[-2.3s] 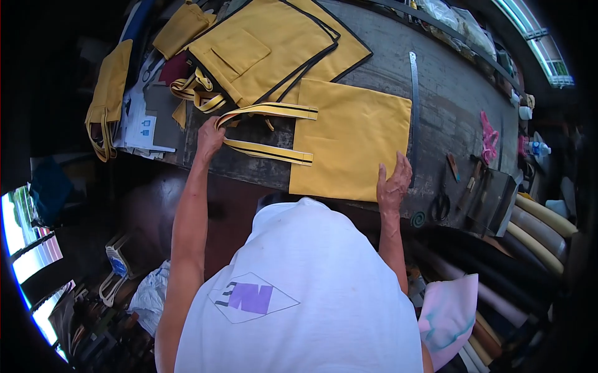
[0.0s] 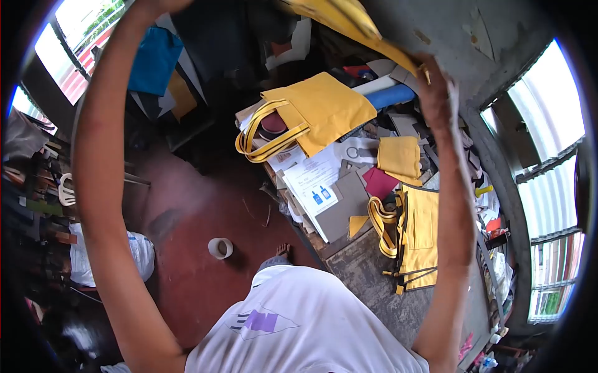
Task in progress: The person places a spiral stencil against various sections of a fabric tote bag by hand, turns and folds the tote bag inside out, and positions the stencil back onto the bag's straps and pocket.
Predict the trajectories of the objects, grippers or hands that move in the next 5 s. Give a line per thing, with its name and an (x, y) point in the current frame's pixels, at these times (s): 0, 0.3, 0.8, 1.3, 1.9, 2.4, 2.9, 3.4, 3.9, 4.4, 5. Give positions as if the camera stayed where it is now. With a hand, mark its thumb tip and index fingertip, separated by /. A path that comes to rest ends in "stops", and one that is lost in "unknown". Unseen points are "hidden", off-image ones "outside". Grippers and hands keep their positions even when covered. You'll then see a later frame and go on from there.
yellow tote bag with striped handles: (341, 21) (322, 106) stops
inside-out yellow tote bag with black trim: (420, 231) (420, 231) (420, 231) (420, 231) (426, 234) (434, 229) (455, 308) (423, 321) stops
left hand: outside (215, 135)/(222, 121) (273, 247)/(276, 237) (392, 257)/(391, 254) (404, 256)/(399, 253) (424, 244)/(421, 244) (433, 336)/(430, 332) (399, 346)/(394, 348) (403, 311)/(412, 301) (408, 306)/(412, 301) (408, 296)/(416, 288)
right hand: (419, 67)/(418, 54) (325, 159)/(317, 144) (367, 286)/(369, 284) (383, 327)/(383, 324) (398, 345)/(395, 344) (398, 343)/(395, 343) (403, 350)/(399, 347) (403, 353)/(401, 351) (396, 356)/(397, 357) (406, 341)/(419, 338) (386, 350)/(389, 345)

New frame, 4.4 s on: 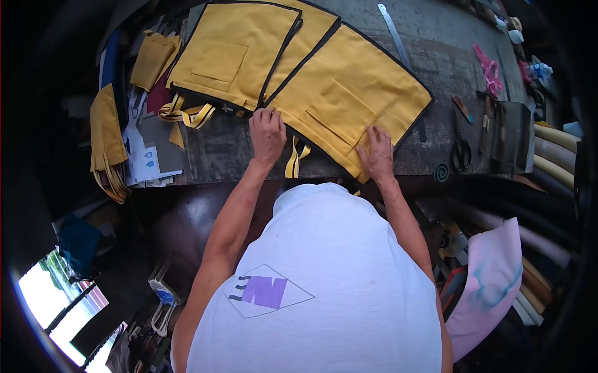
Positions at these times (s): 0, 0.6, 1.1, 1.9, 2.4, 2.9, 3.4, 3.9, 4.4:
inside-out yellow tote bag with black trim: (349, 100) (354, 104) (353, 103) (354, 102) (364, 105) (357, 107) stops
dark green spiral coil (stencil): (440, 173) (440, 173) (440, 173) (440, 173) (440, 173) (440, 173) (435, 175) (384, 184) (385, 182)
left hand: (281, 122)/(279, 113) (280, 110)/(277, 94) (333, 140)/(337, 119) (281, 136)/(278, 133) (326, 144)/(332, 150) (357, 178)/(359, 184) (365, 180)/(368, 184) stops
right hand: (362, 145)/(371, 125) (323, 190)/(318, 182) (316, 191)/(311, 184) (383, 181)/(381, 177) (405, 182)/(405, 180) (442, 169)/(450, 166) (436, 172)/(437, 166) (388, 182)/(389, 174) (388, 181)/(390, 173)

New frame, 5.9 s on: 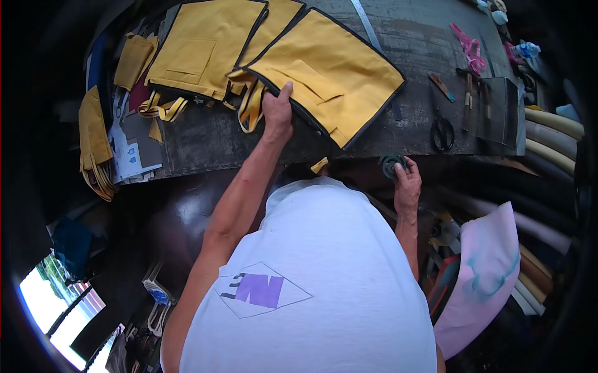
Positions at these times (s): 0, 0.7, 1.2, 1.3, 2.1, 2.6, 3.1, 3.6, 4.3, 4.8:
dark green spiral coil (stencil): (392, 166) (414, 191) (412, 196) (413, 189) (421, 160) (315, 119) (308, 116) (307, 115) (415, 148) (421, 141)
left hand: (291, 83)/(290, 78) (308, 137)/(323, 123) (300, 153)/(307, 133) (301, 154)/(308, 134) (288, 135)/(290, 121) (284, 140)/(290, 124) (281, 139)/(288, 123) (281, 140)/(286, 127) (263, 145)/(265, 131) (267, 132)/(258, 121)
right hand: (398, 165)/(401, 157) (420, 192)/(422, 188) (417, 192)/(419, 191) (418, 188)/(417, 187) (421, 162)/(425, 159) (320, 119)/(323, 111) (312, 114)/(313, 108) (311, 113)/(312, 107) (420, 149)/(421, 145) (424, 139)/(429, 136)

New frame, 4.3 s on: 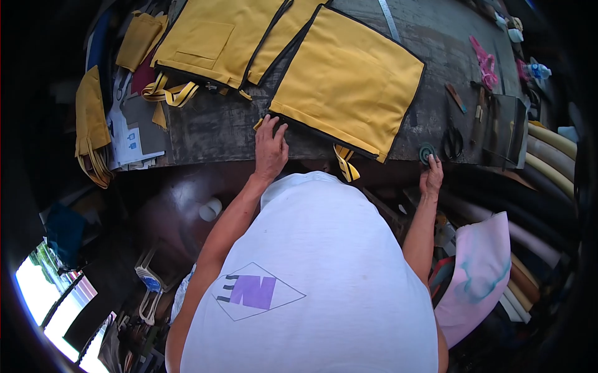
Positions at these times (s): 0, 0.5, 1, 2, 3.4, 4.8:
dark green spiral coil (stencil): (426, 154) (433, 148) (432, 147) (432, 147) (429, 147) (329, 92)
left hand: (281, 140)/(285, 126) (285, 127)/(278, 115) (286, 121)/(280, 118) (273, 110)/(263, 89) (311, 100)/(309, 95) (312, 99)/(309, 98)
right hand: (431, 156)/(432, 152) (436, 147)/(440, 144) (373, 161)/(382, 143) (384, 128)/(384, 133) (429, 147)/(445, 141) (331, 89)/(337, 83)

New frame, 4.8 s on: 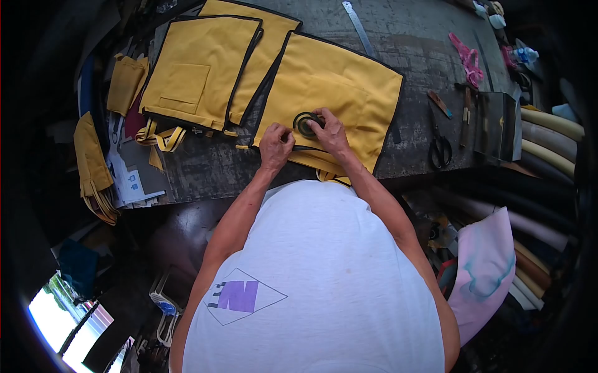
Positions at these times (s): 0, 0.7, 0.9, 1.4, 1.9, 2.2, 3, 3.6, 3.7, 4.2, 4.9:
inside-out yellow tote bag with black trim: (331, 103) (330, 108) (331, 108) (330, 109) (329, 105) (330, 101) (360, 93) (348, 131) (348, 119) (359, 117) (376, 119)
dark green spiral coil (stencil): (307, 124) (371, 146) (362, 148) (378, 148) (410, 161) stops
left hand: (291, 134)/(289, 133) (281, 174)/(281, 171) (281, 173)/(281, 170) (259, 210)/(254, 213) (280, 169)/(281, 168) (289, 162)/(289, 162) (258, 47)/(257, 25) (372, 253)/(374, 239) (374, 263)/(371, 236) (371, 135)/(360, 72) (356, 166)/(353, 125)
right hand: (308, 122)/(314, 114) (376, 143)/(377, 137) (364, 146)/(367, 140) (385, 148)/(385, 141) (339, 168)/(344, 151) (320, 143)/(321, 141) (450, 112)/(465, 101) (356, 188)/(356, 171) (365, 206)/(365, 189) (369, 228)/(370, 213) (366, 211)/(367, 180)

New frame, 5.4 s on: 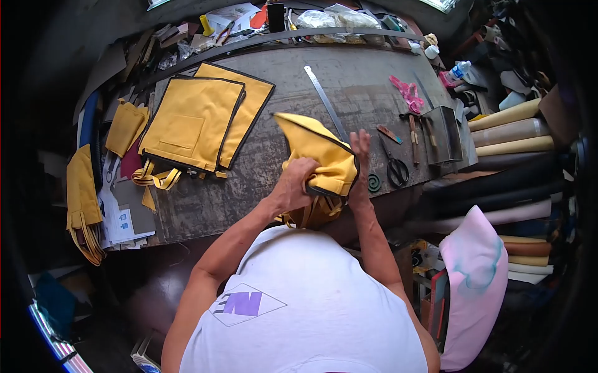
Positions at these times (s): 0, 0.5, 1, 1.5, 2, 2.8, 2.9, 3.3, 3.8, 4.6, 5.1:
inside-out yellow tote bag with black trim: (322, 166) (280, 173) (288, 166) (284, 154) (282, 166) (295, 158) (296, 162) (299, 170) (293, 171) (298, 177) (309, 195)
left hand: (317, 191)/(320, 170) (261, 175)/(256, 157) (269, 170)/(261, 139) (257, 166)/(252, 141) (275, 184)/(259, 156) (283, 165)/(277, 154) (290, 171)/(287, 166) (296, 184)/(295, 171) (310, 185)/(310, 177) (303, 171)/(301, 165) (292, 191)/(295, 171)
right hand: (330, 155)/(353, 138) (294, 195)/(300, 176) (303, 188)/(302, 153) (292, 156)/(298, 121) (285, 172)/(286, 157) (296, 166)/(305, 156) (300, 159)/(309, 152) (310, 158)/(316, 147) (306, 168)/(317, 151) (315, 171)/(319, 163) (312, 205)/(310, 185)

